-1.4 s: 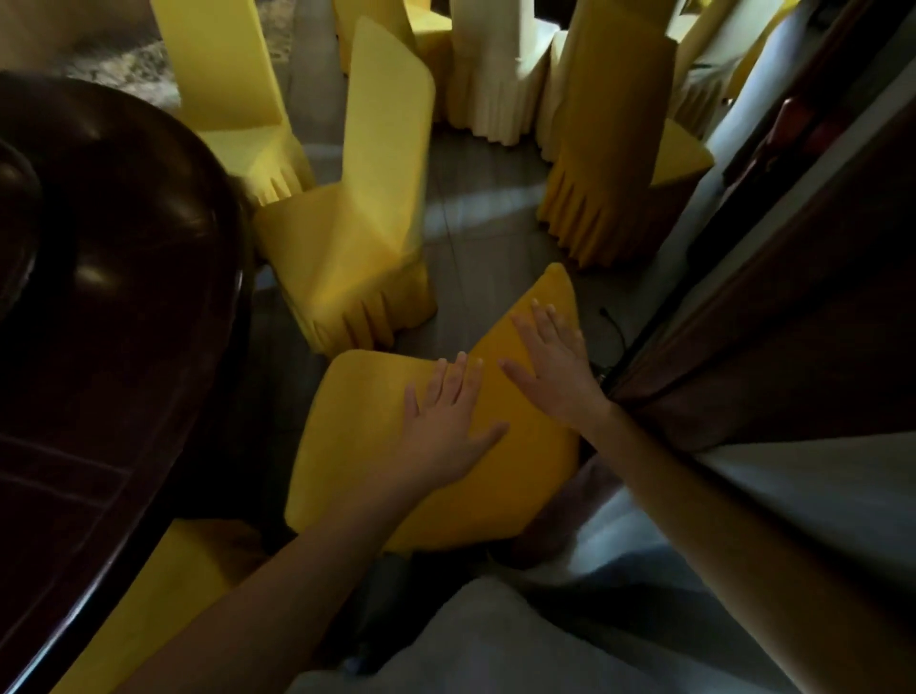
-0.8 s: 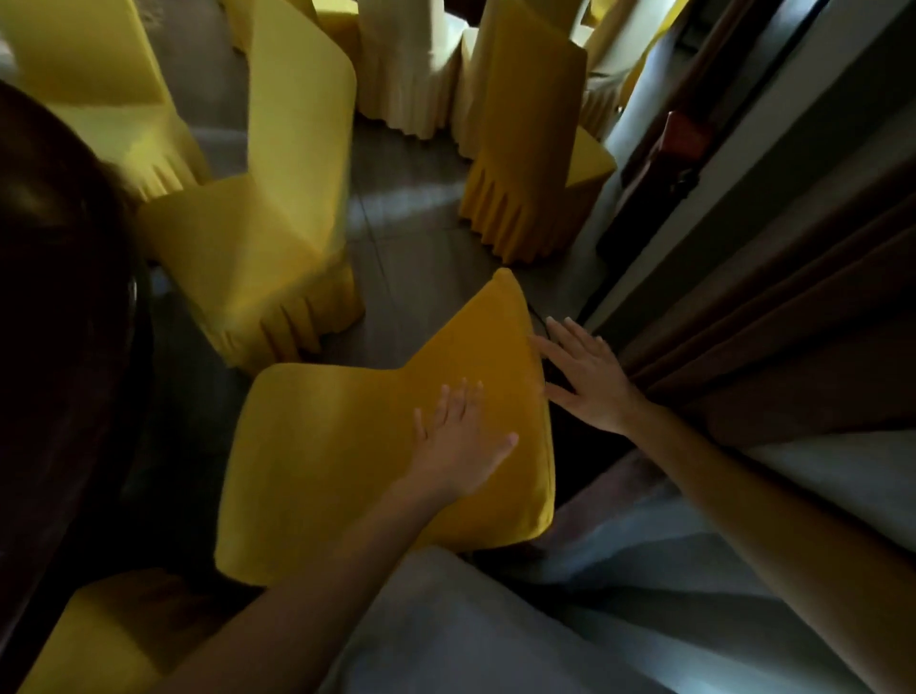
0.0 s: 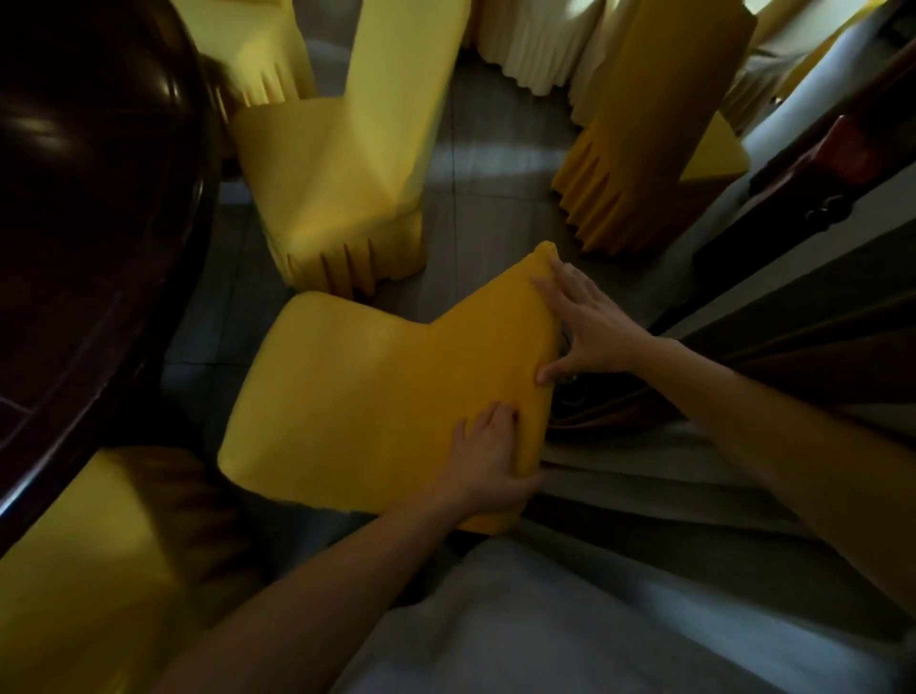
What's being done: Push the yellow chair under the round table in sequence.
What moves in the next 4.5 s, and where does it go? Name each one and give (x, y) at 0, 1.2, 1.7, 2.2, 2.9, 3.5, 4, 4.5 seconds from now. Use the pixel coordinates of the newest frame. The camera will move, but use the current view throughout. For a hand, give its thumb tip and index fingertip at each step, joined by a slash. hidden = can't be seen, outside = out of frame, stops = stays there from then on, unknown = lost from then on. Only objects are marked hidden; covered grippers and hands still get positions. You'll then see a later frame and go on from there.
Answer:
yellow covered chair: (408, 401) (266, 369) (268, 374) (278, 361) (319, 155) stops
left hand: (544, 471)/(516, 403) (284, 402)/(257, 400) (272, 390)/(245, 403) (287, 308)/(259, 318) (437, 107)/(411, 75) outside outside outside
right hand: (535, 380)/(535, 271) (316, 334)/(315, 266) (310, 322)/(312, 283) (325, 293)/(308, 247) (486, 128)/(486, 99) outside outside outside

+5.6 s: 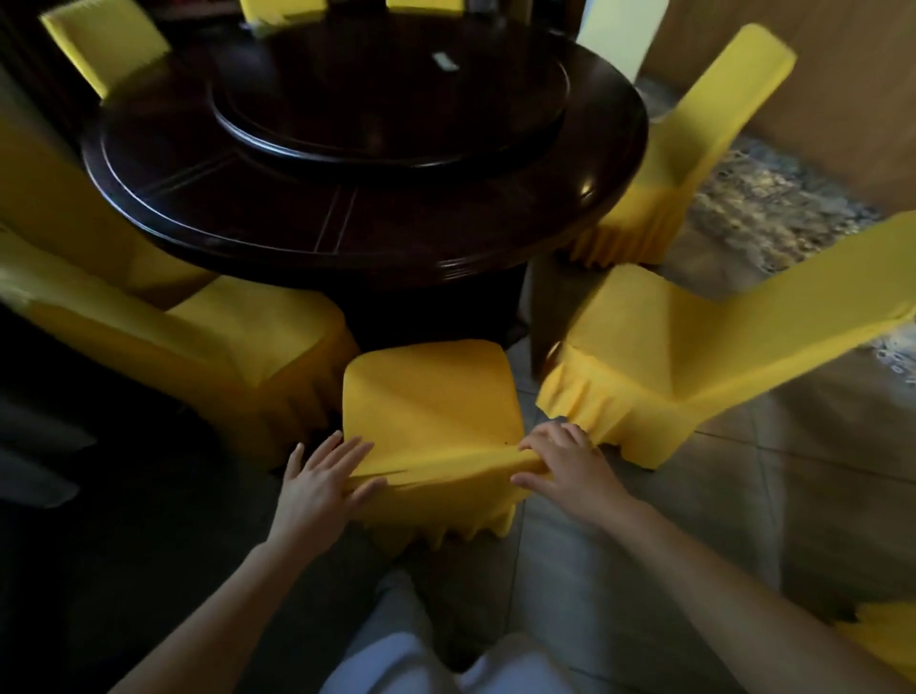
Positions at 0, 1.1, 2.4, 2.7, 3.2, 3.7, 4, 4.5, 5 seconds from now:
yellow covered chair: (434, 444) (431, 379) (557, 311) stops
yellow covered chair: (694, 358) (694, 358) (694, 358) (694, 358) (694, 358) (694, 358) (694, 358) (694, 358) (712, 340)
left hand: (381, 479)/(375, 439) (367, 340)/(365, 345) (617, 309)/(598, 262) (786, 322)/(773, 266) outside outside outside outside/(878, 201) outside/(871, 289)
right hand: (507, 475)/(518, 448) (472, 358)/(479, 349) (639, 326)/(651, 292) (812, 338)/(826, 308) outside outside outside outside/(908, 211) outside/(892, 240)

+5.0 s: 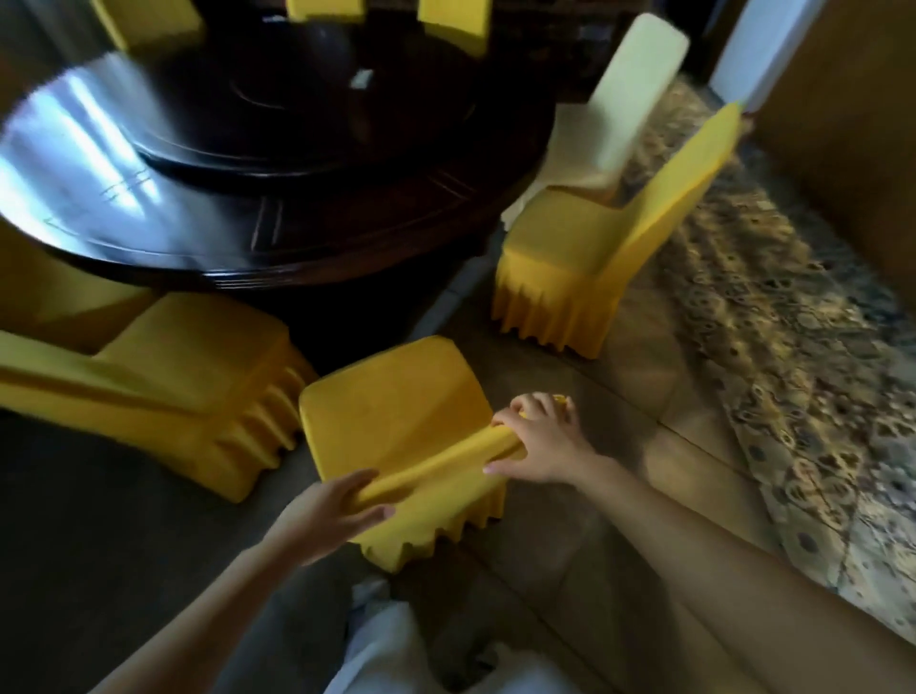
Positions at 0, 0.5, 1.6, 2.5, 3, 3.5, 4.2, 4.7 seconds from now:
yellow covered chair: (422, 458) (418, 445) (411, 358) (470, 315) stops
left hand: (400, 510)/(384, 472) (406, 478)/(385, 457) (396, 313)/(378, 318) (429, 288)/(406, 269) (611, 215)/(586, 180) (732, 187)/(713, 153) (778, 135)/(751, 116) (746, 119)/(722, 102)
right hand: (483, 462)/(494, 422) (476, 439)/(495, 413) (460, 300)/(472, 291) (489, 287)/(500, 260) (635, 212)/(643, 194) (777, 185)/(776, 178) (797, 144)/(811, 126) (767, 109)/(774, 92)

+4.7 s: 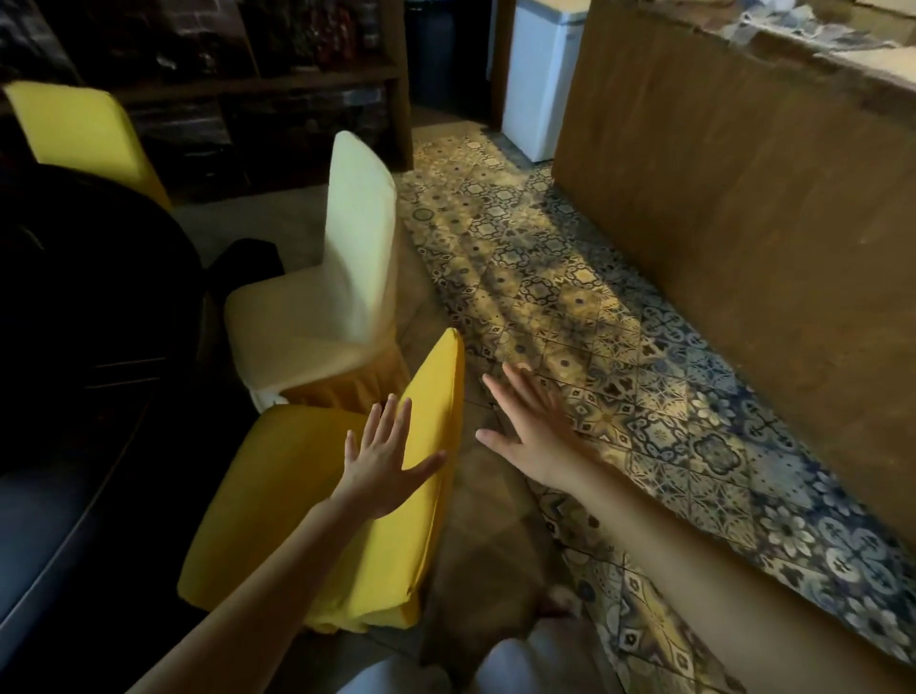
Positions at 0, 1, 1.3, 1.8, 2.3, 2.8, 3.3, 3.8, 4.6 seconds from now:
yellow covered chair: (336, 501) (355, 496) (348, 492) (309, 488) (275, 499) (249, 501) (240, 503) (241, 510) (261, 445)
left hand: (446, 451)/(407, 393) (462, 443)/(403, 473) (453, 445)/(405, 473) (375, 428)/(337, 475) (295, 436)/(263, 482) (229, 449)/(202, 488) (208, 453)/(187, 492) (205, 438)/(189, 473) (379, 141)/(335, 129)
right hand: (477, 427)/(487, 370) (464, 387)/(429, 383) (455, 390)/(409, 380) (381, 382)/(353, 373) (313, 391)/(300, 382) (259, 399)/(258, 385) (242, 399)/(243, 385) (257, 361)/(242, 360) (405, 131)/(387, 122)

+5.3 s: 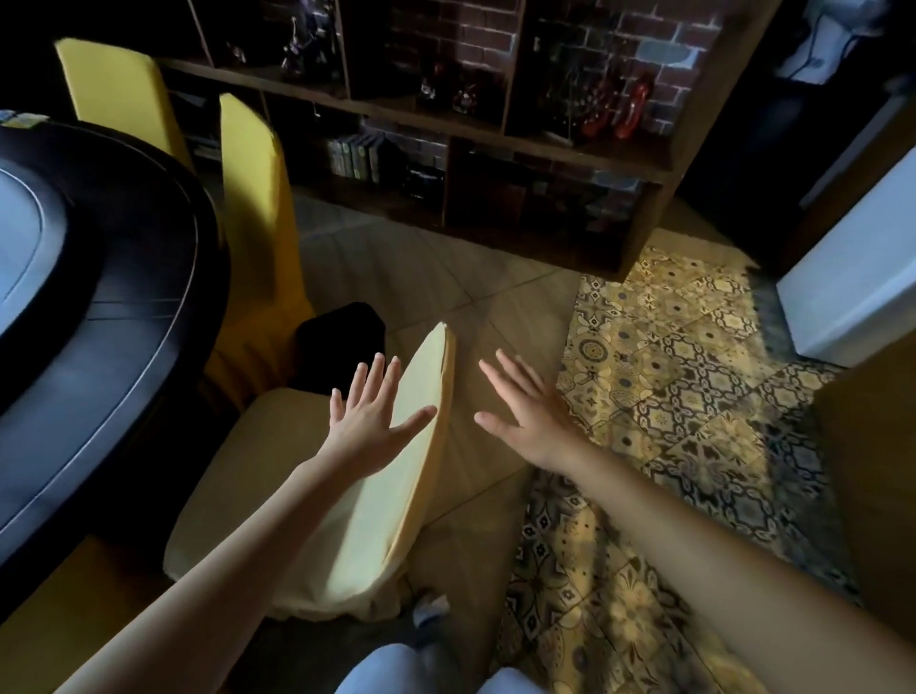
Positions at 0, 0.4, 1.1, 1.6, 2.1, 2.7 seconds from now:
cream covered chair: (343, 501) (343, 501) (350, 470) (338, 462) (279, 441) (276, 427)
left hand: (436, 408)/(399, 352) (435, 356)/(393, 318) (439, 446)/(364, 453) (405, 411)/(369, 451) (298, 385)/(275, 428) (296, 351)/(278, 391)
right hand: (476, 409)/(482, 357) (453, 358)/(448, 312) (442, 381)/(420, 367) (422, 356)/(411, 349) (336, 338)/(336, 332) (322, 309)/(318, 301)

